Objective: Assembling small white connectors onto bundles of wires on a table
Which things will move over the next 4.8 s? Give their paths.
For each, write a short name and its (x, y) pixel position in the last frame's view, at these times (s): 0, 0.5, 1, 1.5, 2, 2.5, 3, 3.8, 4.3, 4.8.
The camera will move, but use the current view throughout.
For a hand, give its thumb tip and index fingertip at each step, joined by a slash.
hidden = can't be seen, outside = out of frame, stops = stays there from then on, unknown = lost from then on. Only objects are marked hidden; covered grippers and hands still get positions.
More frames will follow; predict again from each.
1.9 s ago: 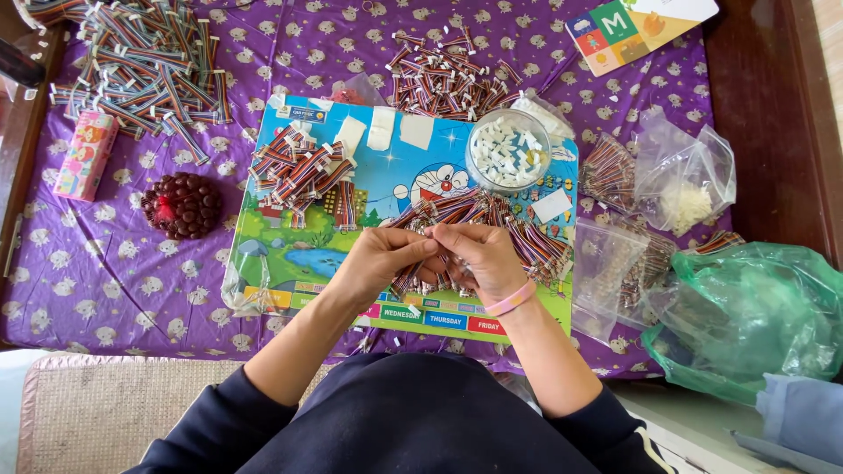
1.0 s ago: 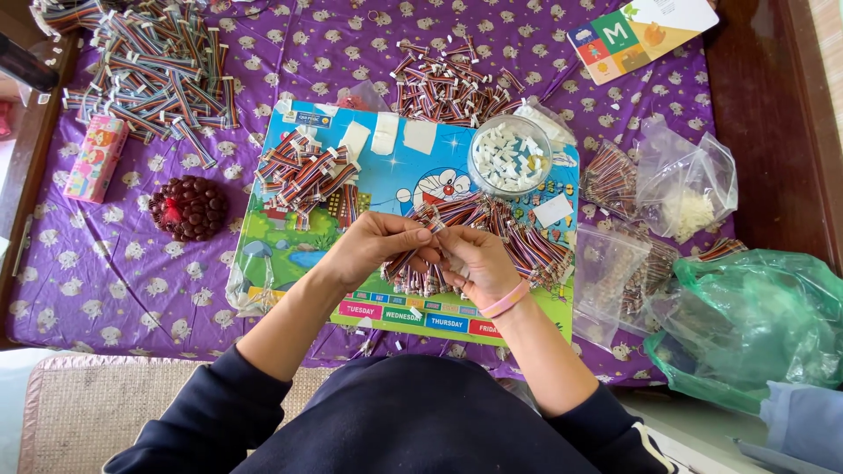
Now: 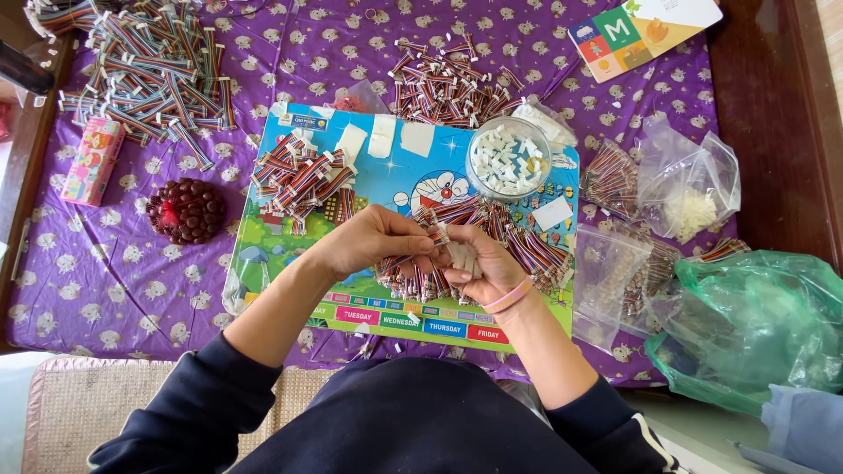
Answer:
striped ribbon wire bundle: (424, 245) (385, 253) (381, 253) (378, 255) (379, 254) (396, 252) (401, 245) (407, 246) (409, 246) (415, 231)
handful of small white connectors: (462, 258) (468, 266) (470, 270) (471, 271) (471, 273) hidden hidden hidden hidden hidden
small white connector: (444, 240) (437, 243) (432, 245) (432, 251) (432, 252) (428, 245) (426, 241) (429, 243) (430, 244) (431, 231)
left hand: (433, 244)/(439, 249) (421, 253)/(422, 260) (418, 259)/(420, 262) (416, 263)/(419, 267) (417, 264)/(420, 266) (419, 252)/(424, 259) (414, 245)/(421, 262) (422, 248)/(414, 272) (419, 232)/(412, 246) (424, 238)/(410, 237)
right hand: (446, 228)/(431, 233) (446, 243)/(434, 237) (442, 245)/(431, 236) (440, 252)/(430, 242) (438, 254)/(430, 245) (434, 248)/(431, 243) (430, 247)/(430, 242) (425, 254)/(424, 249) (426, 250)/(427, 245) (433, 236)/(434, 233)

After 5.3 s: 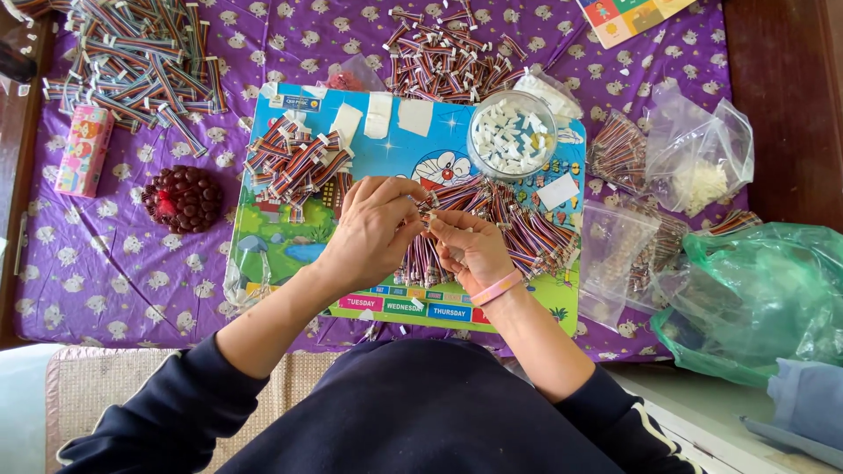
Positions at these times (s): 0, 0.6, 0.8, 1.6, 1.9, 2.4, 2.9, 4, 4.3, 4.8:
striped ribbon wire bundle: (416, 215) (338, 163) (351, 166) stops
striped ribbon wire bundle: hidden hidden hidden (416, 220) (412, 230) (413, 230) (413, 241) (401, 281) (440, 258) (435, 256)
small white connector: (429, 211) (379, 163) (361, 147) stops
left hand: (421, 227)/(410, 229) (360, 194)/(357, 186) (385, 227)/(375, 228) (416, 234)/(410, 227) (416, 209)/(424, 219) (423, 206)/(436, 210) (413, 202)/(427, 201) (430, 251)/(438, 260) (431, 237)/(436, 245) (425, 245)/(436, 247)
right hand: (431, 223)/(430, 219) (463, 197)/(448, 212) (458, 209)/(443, 218) (417, 241)/(412, 243) (416, 256)/(417, 257) (419, 258)/(419, 263) (423, 268)/(423, 269) (427, 231)/(424, 232) (431, 217)/(428, 226) (443, 230)/(432, 220)

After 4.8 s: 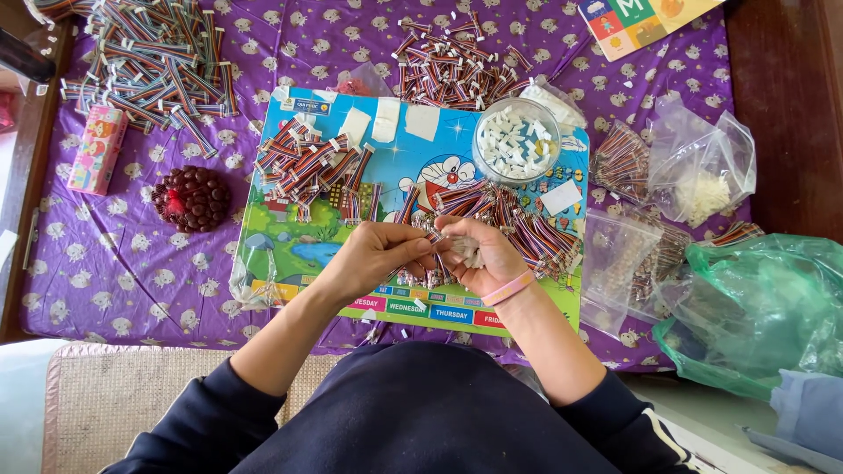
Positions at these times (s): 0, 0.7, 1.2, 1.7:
striped ribbon wire bundle: (439, 257) (423, 243) (411, 251) (380, 262)
handful of small white connectors: (465, 252) (459, 265) (463, 269) (471, 268)
left hand: (430, 245)/(440, 247) (427, 239)/(436, 238) (421, 245)/(432, 248) (418, 256)/(418, 267)
right hand: (447, 232)/(437, 222) (439, 241)/(431, 228) (434, 248)/(427, 237) (437, 248)/(429, 237)

